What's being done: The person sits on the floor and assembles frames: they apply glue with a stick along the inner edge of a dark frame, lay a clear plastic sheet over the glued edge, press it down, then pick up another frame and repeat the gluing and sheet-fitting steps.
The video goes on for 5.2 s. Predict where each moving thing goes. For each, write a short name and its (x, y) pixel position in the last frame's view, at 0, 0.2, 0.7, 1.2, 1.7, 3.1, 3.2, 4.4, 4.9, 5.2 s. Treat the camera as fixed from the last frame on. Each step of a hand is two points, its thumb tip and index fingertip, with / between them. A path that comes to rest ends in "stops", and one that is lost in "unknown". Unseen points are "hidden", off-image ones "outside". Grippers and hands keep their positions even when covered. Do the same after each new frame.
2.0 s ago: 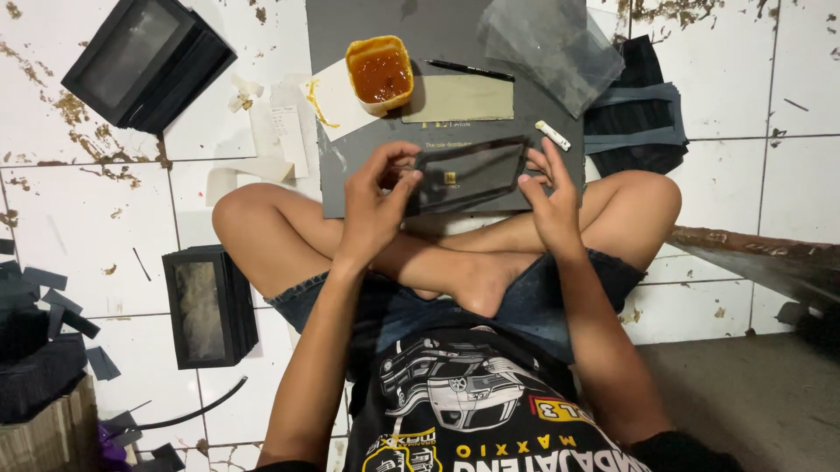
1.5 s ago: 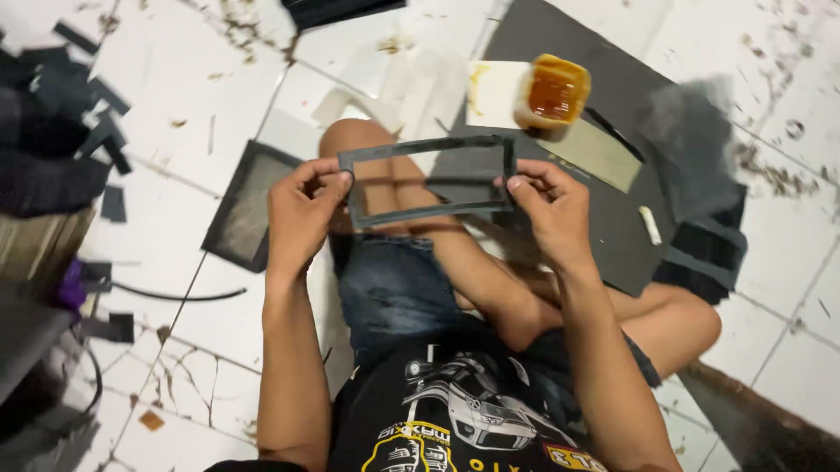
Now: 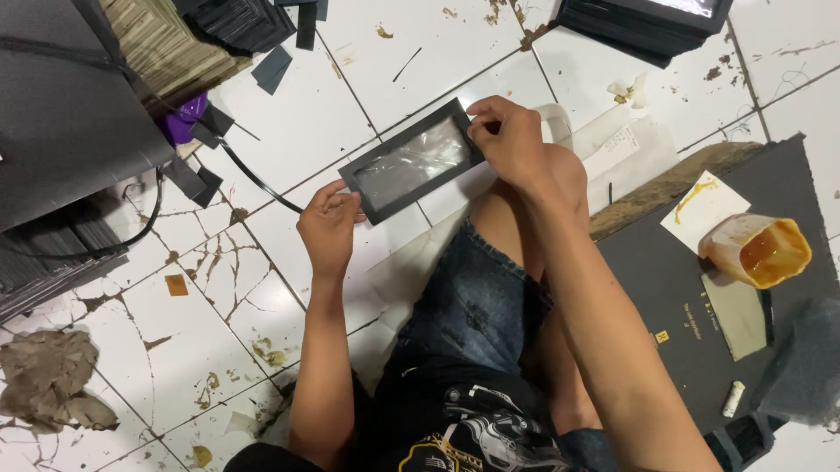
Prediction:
clear plastic sheet: (761, 349) (761, 349) (761, 349) (761, 349) (761, 349) (761, 349) (761, 349) (771, 356) (747, 395) (657, 357)
left hand: (356, 197)/(348, 185) (359, 196)/(351, 185) (362, 194)/(350, 181) (377, 184)/(343, 149) (419, 184)/(370, 134) (689, 342)/(666, 344) (685, 340)/(662, 341) (672, 359)/(646, 345) (698, 360)/(693, 355) (726, 413)/(752, 378)
right hand: (475, 131)/(469, 116) (478, 133)/(474, 114) (484, 130)/(479, 108) (468, 142)/(476, 84) (422, 144)/(440, 87) (644, 390)/(624, 383) (646, 389)/(621, 384) (773, 350)/(799, 351) (802, 471)/(811, 464) (700, 426)/(703, 413)

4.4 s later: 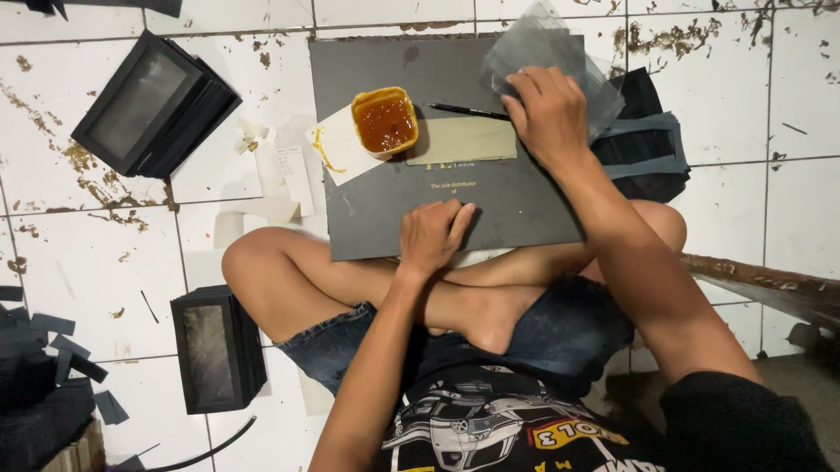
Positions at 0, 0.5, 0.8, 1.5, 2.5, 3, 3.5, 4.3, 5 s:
clear plastic sheet: (551, 76) (533, 160) (470, 223) (461, 239) (460, 237) (457, 229) (466, 236) (490, 233) (470, 227)
left hand: (468, 208)/(448, 224) (449, 205)/(452, 201) (477, 227)/(460, 183) (457, 221)/(445, 195) (455, 221)/(442, 195) (451, 217)/(439, 192) (456, 222)/(447, 196) (499, 222)/(487, 188) (499, 250)/(480, 245)
right hand: (510, 98)/(512, 80) (561, 183)/(558, 171) (509, 236)/(508, 220) (542, 270)/(534, 244) (611, 268)/(621, 227) unknown

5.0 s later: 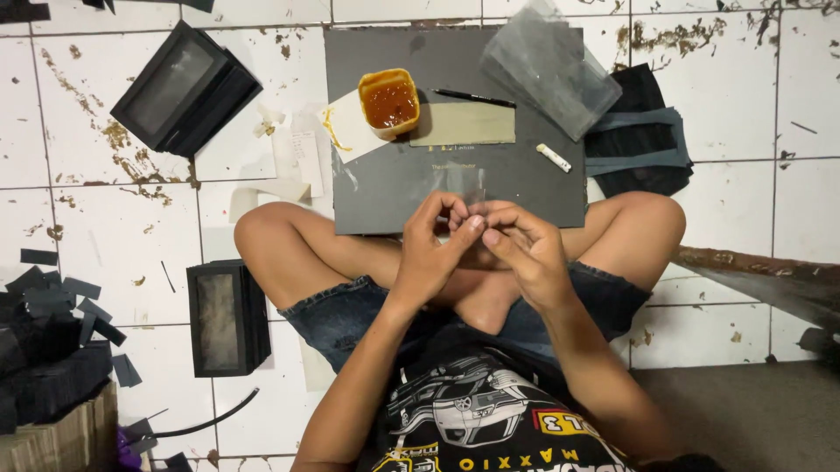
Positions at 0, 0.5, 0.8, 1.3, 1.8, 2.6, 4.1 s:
clear plastic sheet: (459, 203) (454, 206) (463, 233) (485, 194) (566, 61) (543, 68) (543, 68)
dark blue-gray open frame: (635, 142) (635, 142) (635, 142) (635, 142) (635, 142) (617, 150) (460, 179)
left hand: (485, 223)/(469, 220) (475, 229)/(463, 219) (382, 214)/(398, 216) (426, 222)/(438, 220) (499, 92)/(489, 89) (492, 162)/(480, 139) (414, 209)/(408, 179)
right hand: (485, 231)/(482, 228) (489, 230)/(484, 233) (571, 204)/(560, 210) (530, 233)/(519, 229) (634, 187)/(627, 178) (665, 159)/(679, 153) (507, 201)/(519, 180)

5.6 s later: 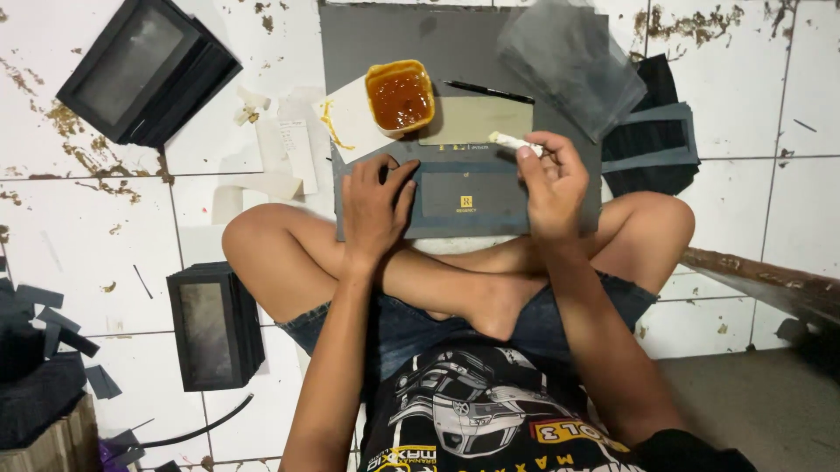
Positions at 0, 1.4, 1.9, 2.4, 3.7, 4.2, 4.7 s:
small white glue applicator stick: (516, 143) (496, 152) (571, 176) (540, 167) (425, 170) (428, 178) (428, 183)
left hand: (413, 182)/(419, 163) (409, 178)/(410, 163) (410, 181)/(413, 166) (411, 181)/(412, 168) (409, 183)/(397, 161) (393, 172)/(393, 163) (408, 171)/(398, 168)
right hand: (523, 152)/(529, 137) (515, 142)/(503, 141) (592, 176)/(590, 171) (551, 165)/(547, 164) (431, 167)/(428, 165) (437, 177)/(434, 173) (434, 189)/(434, 183)

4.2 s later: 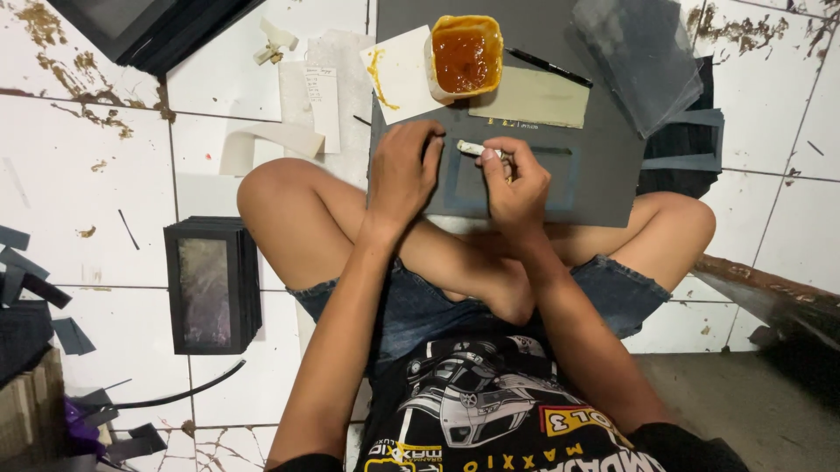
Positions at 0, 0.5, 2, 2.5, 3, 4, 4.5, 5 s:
small white glue applicator stick: (478, 151) (476, 156) (483, 163) (579, 161) (602, 164) (637, 128) (472, 63) (496, 99)
right hand: (487, 152)/(484, 147) (479, 163)/(481, 157) (486, 168)/(489, 162) (577, 165)/(582, 162) (600, 163)/(603, 162) (657, 125)/(658, 121) (475, 58)/(476, 55) (503, 95)/(504, 89)

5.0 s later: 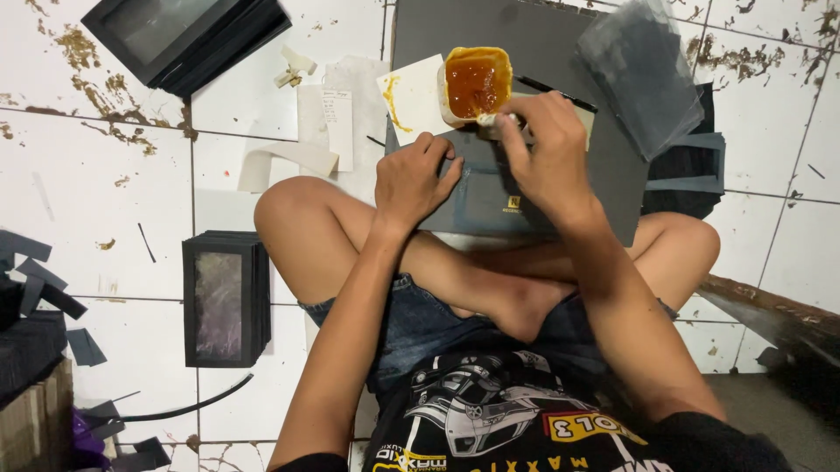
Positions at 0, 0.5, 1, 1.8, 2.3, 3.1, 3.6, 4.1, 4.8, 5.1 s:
small white glue applicator stick: (499, 121) (493, 196) (481, 179) (479, 208) (481, 229) (523, 222) (517, 208) (487, 225) (500, 223) (486, 222)
left hand: (456, 158)/(443, 155) (459, 158)/(445, 157) (460, 160)/(446, 157) (456, 155)/(444, 154) (457, 155)/(445, 154) (460, 159)/(453, 151) (453, 152)/(445, 151) (452, 214)/(449, 190) stops
right hand: (505, 117)/(506, 112) (507, 190)/(503, 189) (486, 175)/(485, 178) (484, 209)/(485, 209) (480, 229)/(482, 231) (534, 231)/(532, 222) (527, 213)/(528, 206) (488, 229)/(491, 221) (498, 230)/(497, 221) (492, 231)/(490, 222)

